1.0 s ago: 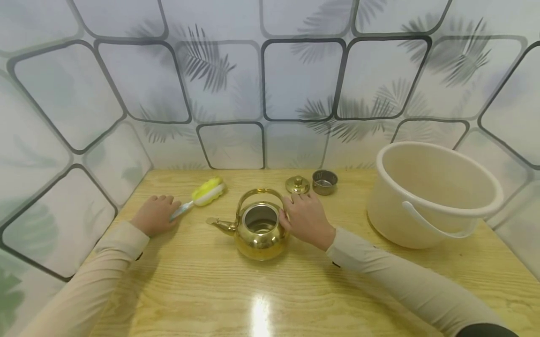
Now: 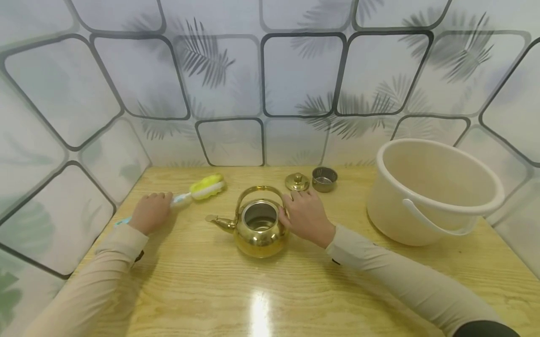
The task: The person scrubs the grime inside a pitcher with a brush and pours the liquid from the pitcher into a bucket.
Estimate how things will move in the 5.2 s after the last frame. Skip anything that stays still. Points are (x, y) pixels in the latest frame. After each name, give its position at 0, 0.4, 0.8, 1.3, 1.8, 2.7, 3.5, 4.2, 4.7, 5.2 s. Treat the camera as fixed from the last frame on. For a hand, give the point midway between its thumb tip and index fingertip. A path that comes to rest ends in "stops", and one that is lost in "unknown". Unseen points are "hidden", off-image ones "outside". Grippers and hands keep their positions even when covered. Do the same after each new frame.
yellow sponge brush with blue handle: (179, 199) (176, 198) (175, 194) (175, 194) (170, 187) (164, 174) (184, 175) (200, 187) (214, 184) (231, 188)
left hand: (168, 204) (166, 203) (165, 198) (168, 197) (164, 188) (158, 173) (180, 172) (192, 180) (207, 177) (222, 179)

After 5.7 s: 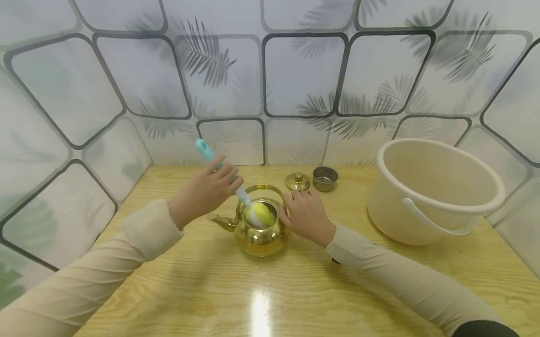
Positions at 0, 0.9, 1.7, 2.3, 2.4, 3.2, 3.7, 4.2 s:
yellow sponge brush with blue handle: (239, 190) (240, 189) (245, 188) (247, 191) (247, 191) (248, 191) stops
left hand: (232, 181) (240, 189) (242, 186) (245, 191) stops

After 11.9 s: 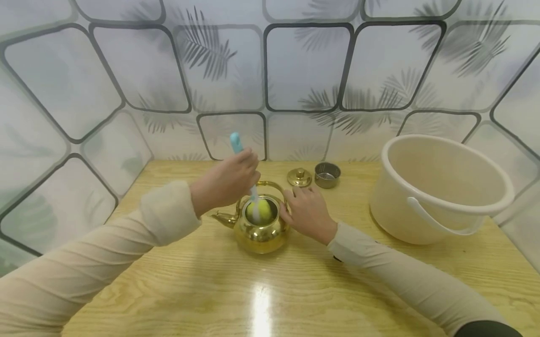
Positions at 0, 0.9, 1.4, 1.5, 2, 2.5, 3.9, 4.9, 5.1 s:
yellow sponge brush with blue handle: (251, 187) (246, 191) (239, 189) (238, 189) (238, 188) (245, 184) (257, 190) stops
left hand: (248, 183) (241, 190) (235, 191) (234, 192) (238, 191) (245, 189) (255, 189) (248, 183) (247, 182)

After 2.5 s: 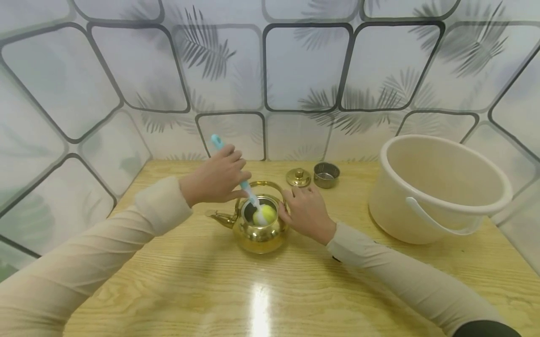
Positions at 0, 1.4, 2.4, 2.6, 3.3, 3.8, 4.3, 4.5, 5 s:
yellow sponge brush with blue handle: (244, 184) (256, 190) (254, 190) (253, 189) (249, 186) stops

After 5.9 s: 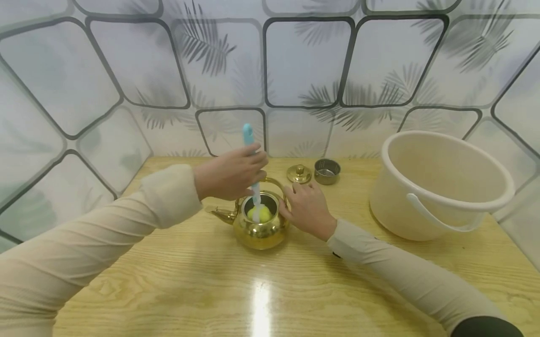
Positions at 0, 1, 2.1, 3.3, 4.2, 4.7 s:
left hand: (256, 185) (255, 175) (247, 179) (244, 189) (244, 190) (248, 187)

